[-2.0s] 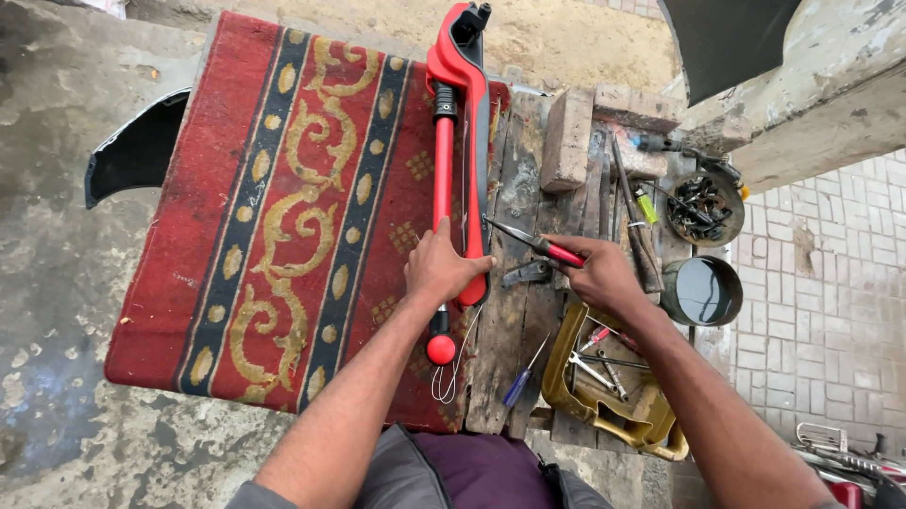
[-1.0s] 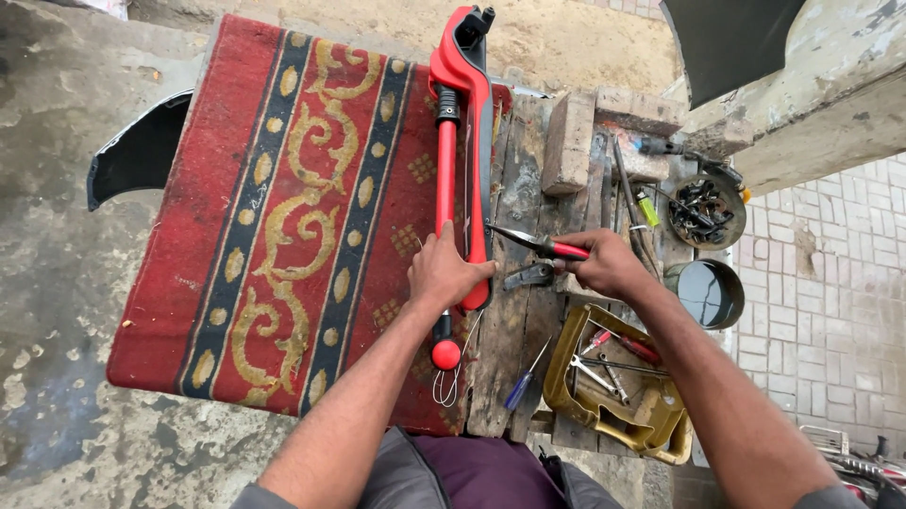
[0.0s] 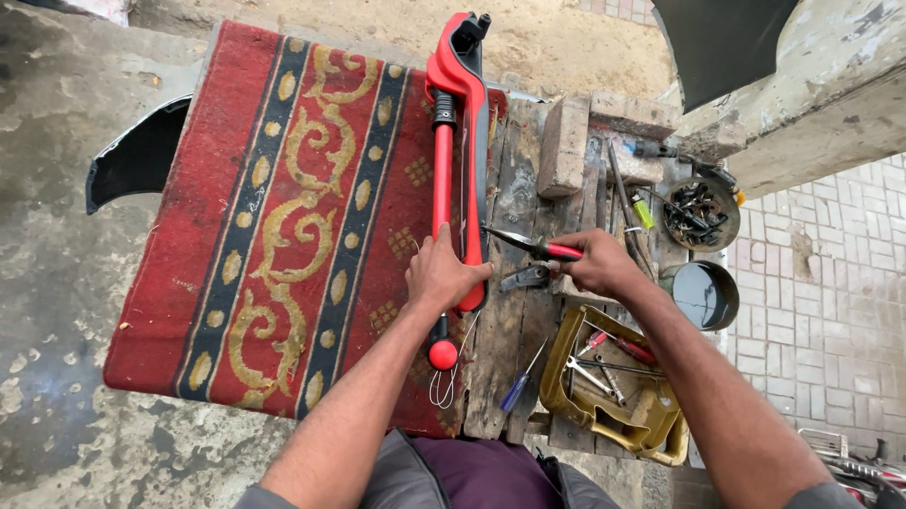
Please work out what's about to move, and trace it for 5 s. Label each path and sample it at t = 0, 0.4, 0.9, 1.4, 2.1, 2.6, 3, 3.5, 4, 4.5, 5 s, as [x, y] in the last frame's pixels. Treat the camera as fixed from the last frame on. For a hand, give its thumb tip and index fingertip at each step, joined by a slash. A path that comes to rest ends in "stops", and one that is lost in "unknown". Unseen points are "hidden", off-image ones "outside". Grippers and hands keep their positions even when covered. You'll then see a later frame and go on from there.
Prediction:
red-handled long-nose pliers: [541, 249] [541, 250] [541, 251] [540, 250] [542, 249] [542, 248] [542, 250] [608, 277] [614, 301] stops
right hand: [555, 266]/[544, 247] [555, 268]/[544, 249] [557, 269]/[545, 249] [558, 266]/[546, 254] [560, 262]/[553, 248] [564, 263]/[556, 249] [562, 265]/[555, 250] [596, 300]/[605, 290] [638, 292]/[655, 284] [679, 279]/[681, 306] [573, 241]/[581, 213]

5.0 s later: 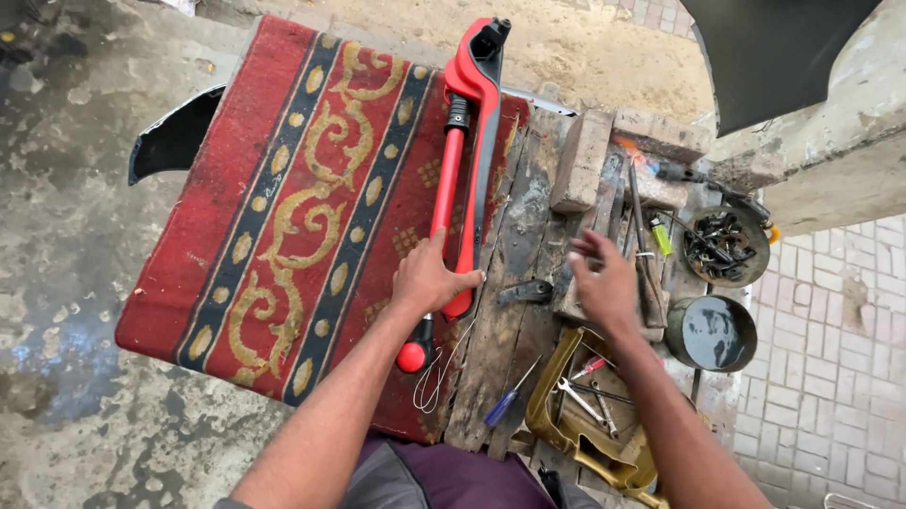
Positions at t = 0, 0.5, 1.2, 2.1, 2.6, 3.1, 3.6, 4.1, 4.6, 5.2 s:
right hand: [571, 259]/[584, 232] [500, 272]/[480, 238] [520, 289]/[478, 231] [515, 286]/[484, 230] [517, 276]/[488, 214] [507, 288]/[470, 240] [514, 279]/[469, 234] [507, 290]/[470, 240] [630, 282]/[653, 264] [619, 282]/[637, 276]

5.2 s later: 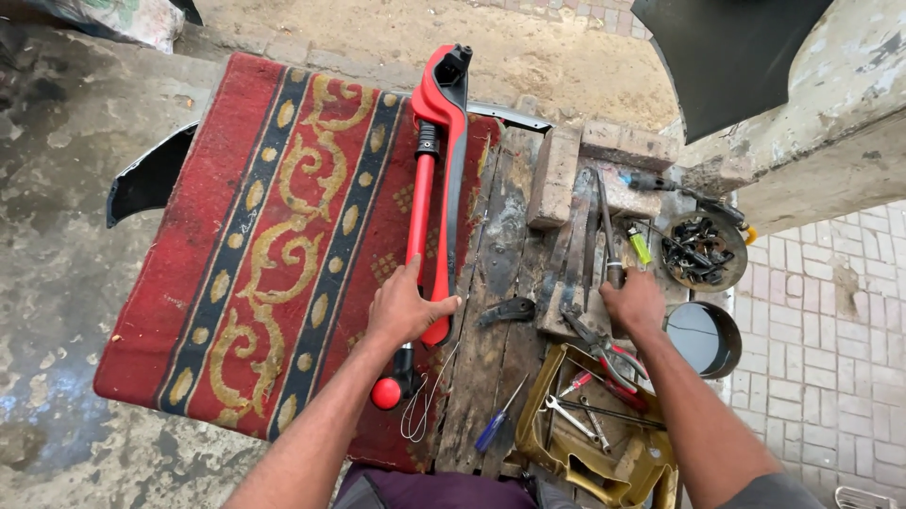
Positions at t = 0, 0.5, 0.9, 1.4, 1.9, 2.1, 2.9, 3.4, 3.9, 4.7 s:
red and black folded kick scooter: [437, 221] [438, 220] [437, 220] [433, 220] [428, 220] [426, 219] [424, 221] [417, 219] [403, 217] [401, 236]
left hand: [461, 302]/[417, 258] [460, 301]/[417, 258] [462, 301]/[416, 259] [458, 298]/[414, 257] [452, 298]/[413, 257] [449, 298]/[410, 257] [450, 299]/[409, 258] [438, 298]/[401, 255] [402, 268]/[400, 245] [387, 292]/[400, 287]
right hand: [601, 293]/[620, 285] [593, 283]/[621, 276] [596, 286]/[628, 275] [484, 298]/[455, 266] [469, 305]/[432, 271] [472, 312]/[435, 266] [475, 311]/[446, 258] [495, 334]/[497, 283] [452, 314]/[471, 305] [425, 306]/[426, 304]

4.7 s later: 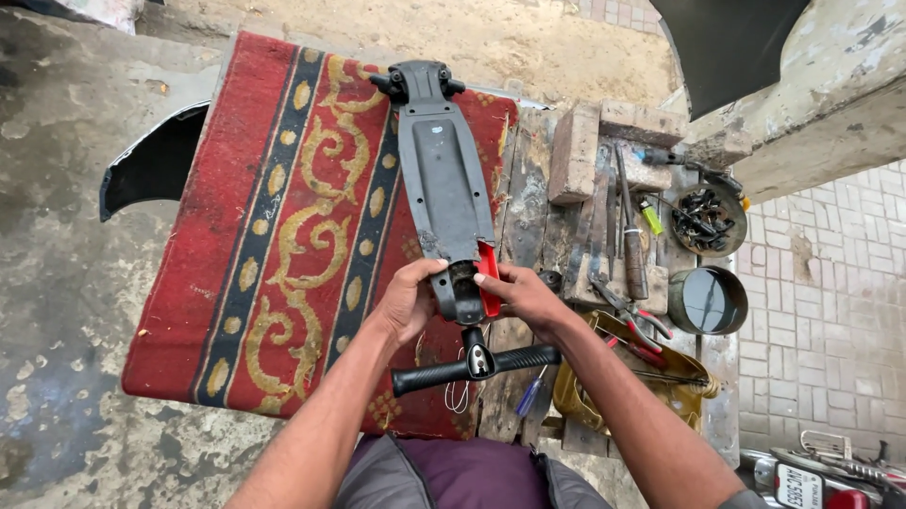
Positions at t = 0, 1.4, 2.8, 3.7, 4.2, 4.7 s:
red and black folded kick scooter: [450, 212] [488, 220] [498, 221] stops
left hand: [442, 267]/[449, 262] [525, 295]/[500, 283] [535, 292]/[508, 289] stops
right hand: [479, 278]/[475, 278] [564, 272]/[568, 258] [600, 262]/[605, 275] [604, 256]/[609, 266] [630, 286]/[634, 269] [644, 316]/[641, 260]

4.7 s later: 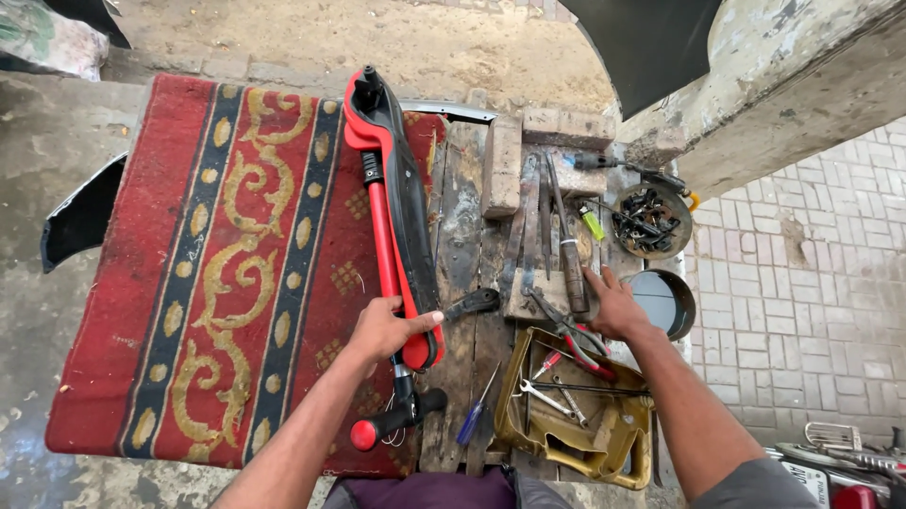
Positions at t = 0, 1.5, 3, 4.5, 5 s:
wooden-handled metal rod tool: [568, 243] [569, 233] [563, 223] [561, 264] [561, 264]
right hand: [591, 328]/[584, 269] [565, 270]/[579, 254] [539, 245]/[546, 253] [435, 353]/[425, 299] [415, 340]/[427, 293]

